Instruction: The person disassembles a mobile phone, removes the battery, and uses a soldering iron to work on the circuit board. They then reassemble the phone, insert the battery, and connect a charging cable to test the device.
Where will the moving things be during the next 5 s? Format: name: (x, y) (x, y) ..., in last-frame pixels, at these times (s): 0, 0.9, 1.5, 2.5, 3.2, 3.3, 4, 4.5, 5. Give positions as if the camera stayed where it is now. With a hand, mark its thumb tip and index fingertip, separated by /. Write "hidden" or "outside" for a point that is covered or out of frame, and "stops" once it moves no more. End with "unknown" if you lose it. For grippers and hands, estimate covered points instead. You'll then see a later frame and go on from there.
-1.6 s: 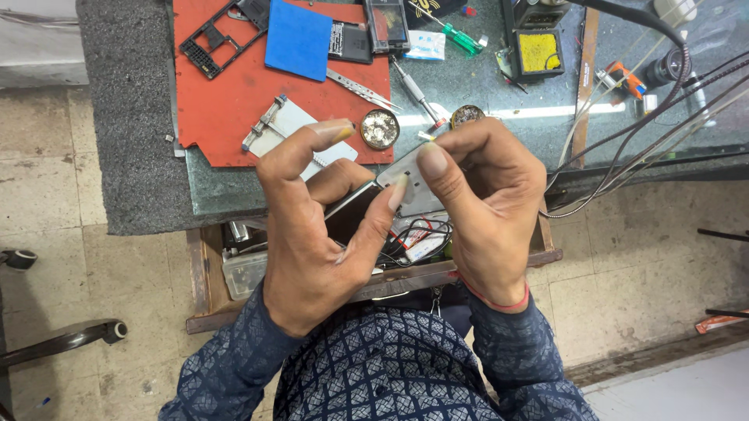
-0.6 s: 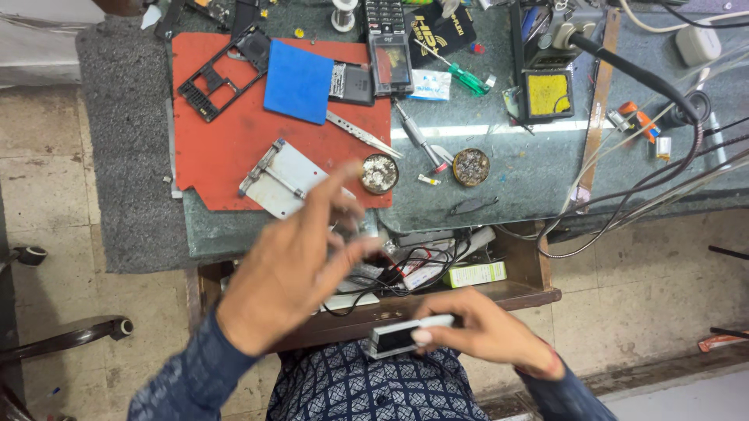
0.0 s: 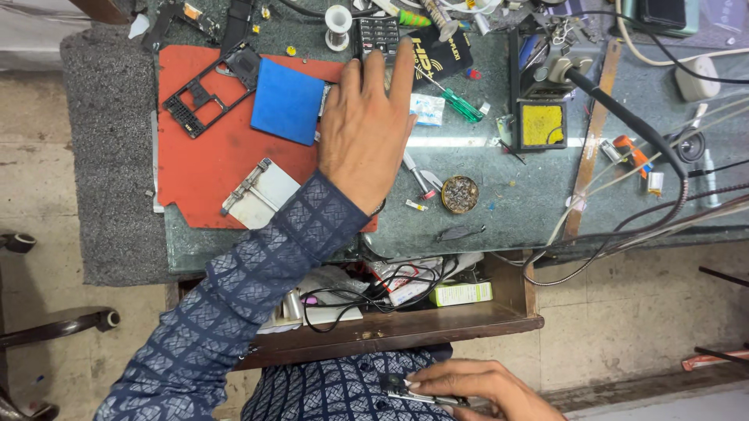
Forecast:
phone circuit board with screen: (424, 391) (417, 393) (457, 399) (339, 301) (325, 324) (322, 325) (321, 307) (325, 301) (325, 308)
black phone front housing with keypad: (378, 49) (335, 51) (288, 272) (325, 312) (335, 324) (333, 324) (330, 300) stops
left hand: (408, 114)/(405, 39) (300, 82)/(298, 27) (231, 289)/(250, 246) (287, 336)/(303, 257) (279, 348)/(311, 266) (276, 353)/(308, 267) (310, 332)/(313, 272) (314, 310)/(305, 276) (323, 311)/(312, 279)
right hand: (454, 414)/(419, 389) (447, 418)/(416, 395) (491, 410)/(458, 390) (371, 334)/(355, 299) (340, 369)/(339, 315) (340, 370)/(338, 319) (349, 344)/(329, 312) (369, 312)/(376, 266) (368, 312)/(369, 285)

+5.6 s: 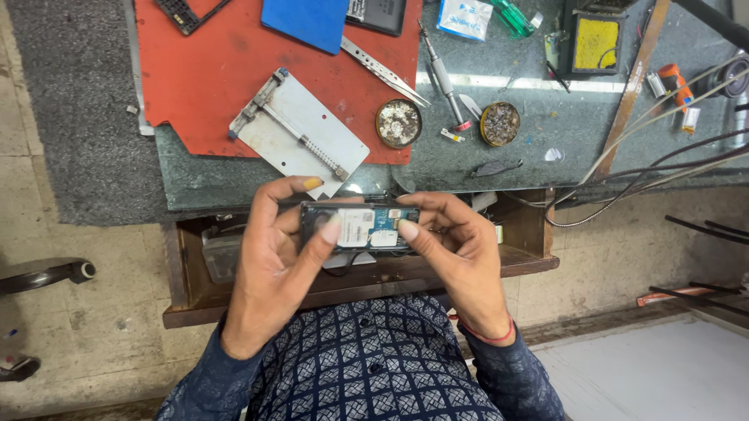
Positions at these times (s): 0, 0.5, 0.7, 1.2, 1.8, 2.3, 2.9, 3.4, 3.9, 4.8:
phone circuit board with screen: (360, 227) (368, 238) (367, 235) (334, 228) (243, 284) (246, 278) (306, 263) (320, 269) (329, 266) hidden
black phone front housing with keypad: (360, 225) (368, 235) (367, 232) (334, 228) (243, 284) (246, 278) (291, 272) (300, 275) (322, 269) (363, 249)
black phone back frame with cutouts: (197, 7) (197, 7) (197, 7) (197, 7) outside (177, 80) (304, 284) (321, 271) (325, 267) (363, 250)
left hand: (332, 227)/(314, 183) (333, 235)/(312, 185) (330, 232)/(303, 177) (295, 227)/(256, 170) (172, 249)/(222, 205) (172, 254)/(238, 193) (257, 234)/(308, 204) (269, 227)/(333, 197) (299, 233)/(331, 187) (352, 251)/(342, 219)
right hand: (404, 229)/(401, 204) (392, 238)/(393, 217) (393, 233)/(394, 216) (362, 239)/(363, 221) (262, 29)/outside (240, 116)/(215, 109) (335, 367)/(289, 243) (339, 338)/(331, 223) (337, 336)/(339, 222) (384, 257)/(384, 235)

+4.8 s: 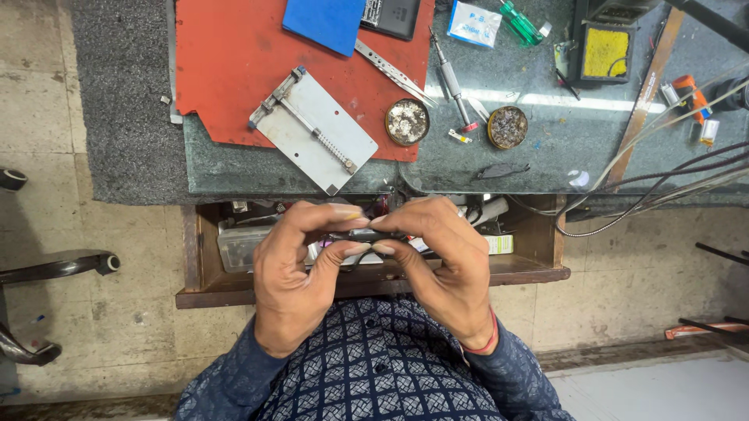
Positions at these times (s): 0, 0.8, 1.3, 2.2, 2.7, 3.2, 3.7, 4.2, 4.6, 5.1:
phone circuit board with screen: hidden hidden (359, 220) (235, 147) (296, 119) (313, 124) (315, 110) (306, 107) stops
black phone front housing with keypad: (365, 235) (361, 238) (359, 211) (235, 147) (296, 119) (313, 124) (315, 110) (306, 107) stops
black phone back frame with cutouts: (365, 235) (361, 238) (359, 215) (235, 147) (296, 119) (313, 124) (315, 110) (306, 107) stops
metal PCB holder with spring clamp: (314, 131) (314, 131) (314, 131) (315, 133) (572, 156) (555, 141) (568, 132) stops
silver precision screwdriver with red cap: (451, 80) (451, 80) (451, 80) (451, 80) (451, 80) (451, 80) (472, 59) (406, 151) (400, 170) (393, 176)
left hand: (356, 238)/(347, 205) (329, 233)/(298, 215) (331, 234)/(295, 211) (255, 196)/(184, 174) (311, 169)/(269, 143) (341, 188)/(308, 137) (362, 141)/(314, 60) (348, 144)/(317, 102) (351, 158)/(327, 119) (340, 155)/(288, 122)
right hand: (385, 243)/(385, 220) (377, 253)/(378, 219) (371, 244)/(376, 216) (337, 162)/(351, 154) (584, 175)/(598, 174) (528, 114)/(539, 102) (468, 71)/(478, 57) (409, 155)/(414, 132) (402, 170)/(400, 152) (397, 177)/(393, 158)

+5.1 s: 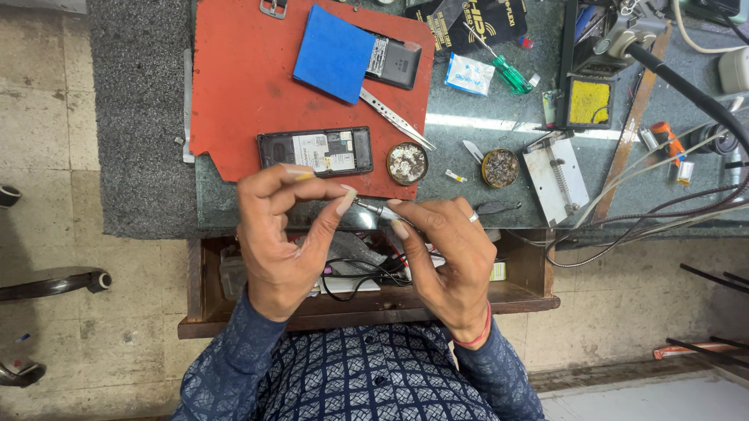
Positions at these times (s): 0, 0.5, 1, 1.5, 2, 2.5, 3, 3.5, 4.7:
silver precision screwdriver with red cap: (394, 216) (394, 220) (393, 219) (396, 207) (440, 146) (405, 106) (396, 107) (383, 106) (381, 119)
left hand: (346, 200)/(299, 171) (327, 195)/(284, 158) (328, 198)/(283, 162) (331, 188)/(283, 148) (329, 183)/(302, 170) (347, 191)/(356, 176) (348, 188)/(353, 176) (354, 187)/(349, 175) (356, 187)/(338, 167)
right hand: (398, 221)/(396, 204) (401, 226)/(401, 209) (400, 227)/(400, 210) (401, 216)/(404, 199) (438, 151)/(478, 124) (408, 104)/(432, 60) (396, 105)/(405, 59) (389, 103)/(380, 67) (382, 110)/(376, 82)

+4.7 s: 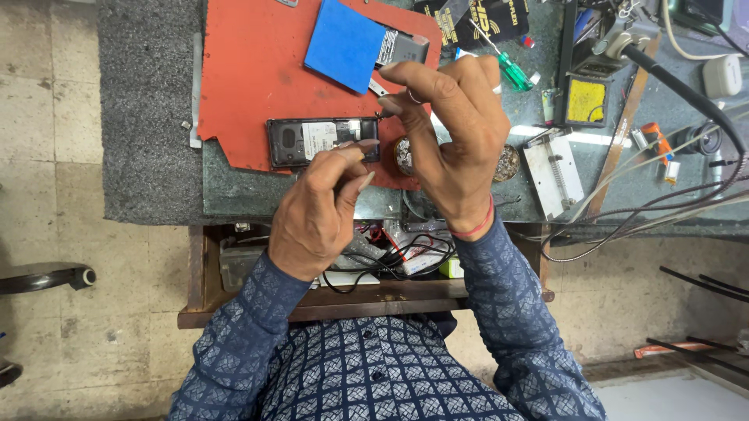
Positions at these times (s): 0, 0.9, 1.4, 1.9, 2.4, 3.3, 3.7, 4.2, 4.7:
phone circuit board with screen: (322, 139) (322, 139) (322, 139) (322, 139) (322, 139) (322, 139) (322, 139) (333, 141) (367, 138)
black phone front housing with keypad: (322, 139) (322, 139) (322, 139) (322, 139) (322, 139) (322, 139) (322, 139) (333, 141) (368, 140)
black phone back frame with cutouts: (322, 139) (322, 139) (322, 139) (322, 139) (322, 139) (322, 139) (322, 139) (333, 141) (368, 140)
silver precision screwdriver with red cap: (396, 105) (424, 180) (422, 185) (418, 151) (411, 147) (400, 143) (397, 149) (446, 135) (441, 159)
left hand: (365, 175)/(352, 152) (335, 178)/(300, 141) (335, 177)/(298, 142) (309, 169)/(242, 125) (308, 169)/(249, 119) (307, 167)/(253, 119) (307, 168)/(255, 120) (319, 170)/(268, 118) (359, 191)/(323, 149)
right hand: (397, 97)/(396, 67) (423, 181)/(470, 165) (424, 185)/(470, 177) (421, 151)/(442, 115) (411, 149)/(425, 108) (406, 144)/(402, 121) (403, 145)/(398, 115) (450, 135)/(478, 88) (452, 153)/(493, 117)

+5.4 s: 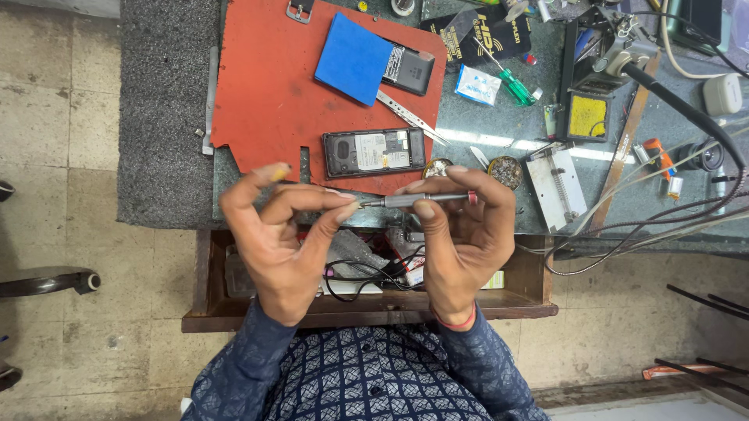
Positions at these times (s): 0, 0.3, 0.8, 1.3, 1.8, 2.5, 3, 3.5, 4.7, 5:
silver precision screwdriver with red cap: (413, 200) (394, 212) (400, 210) (395, 220) (373, 168) (345, 163) (361, 151) (357, 152) (334, 165) (331, 165)
left hand: (345, 207)/(283, 169) (339, 215)/(303, 197) (320, 218)/(263, 170) (319, 221)/(266, 180) (340, 188)/(282, 130) (336, 182)/(285, 120) stops
right hand: (422, 199)/(456, 171) (404, 214)/(429, 197) (414, 212)/(444, 198) (406, 219)/(435, 208) (385, 170)/(389, 126) (340, 163)/(341, 115) (347, 151)/(370, 97) (343, 152)/(361, 101) (334, 173)/(316, 139) (330, 169)/(310, 141)

